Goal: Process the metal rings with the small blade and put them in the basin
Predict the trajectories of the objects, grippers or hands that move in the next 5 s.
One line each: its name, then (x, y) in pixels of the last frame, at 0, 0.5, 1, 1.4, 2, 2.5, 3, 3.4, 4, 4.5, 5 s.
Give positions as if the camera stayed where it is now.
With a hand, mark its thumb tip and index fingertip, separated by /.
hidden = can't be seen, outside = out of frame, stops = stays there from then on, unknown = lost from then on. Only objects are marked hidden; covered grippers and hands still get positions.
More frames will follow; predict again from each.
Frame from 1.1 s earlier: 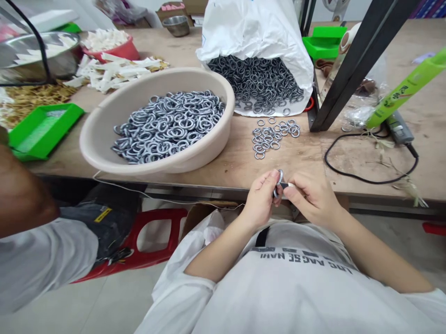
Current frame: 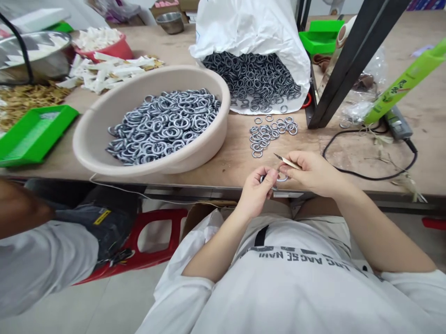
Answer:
small blade with white handle: (287, 161) (282, 167) (283, 165) (289, 166) (287, 185) (261, 153) (293, 149) (301, 149) (311, 153) (301, 171) (309, 173)
bunch of metal rings: (265, 180) (277, 196) (277, 196) (277, 197) (277, 197) (248, 189) (264, 166) (268, 159) hidden hidden hidden
single metal ring: (282, 176) (280, 185) (281, 183) (280, 180) (281, 181) (250, 176) hidden hidden hidden hidden hidden
single metal ring: hidden hidden hidden hidden hidden hidden (279, 160) (287, 148) (296, 150) (287, 174) (288, 177)
left hand: (276, 170)/(275, 179) (278, 171)/(278, 189) (283, 172)/(279, 188) (283, 173)/(278, 191) (281, 176)/(276, 193) (252, 171)/(254, 179) (269, 161)/(268, 157) (269, 153)/(271, 148) (240, 131)/(240, 112) (285, 162)/(286, 172) (291, 167)/(289, 183)
right hand: (279, 169)/(285, 176) (274, 176)/(275, 172) (279, 171)/(277, 175) (289, 168)/(286, 177) (285, 190)/(291, 202) (257, 158)/(259, 151) (282, 150)/(281, 153) (290, 139)/(287, 140) (300, 142)/(297, 142) (291, 171)/(285, 163) (297, 178)/(293, 173)

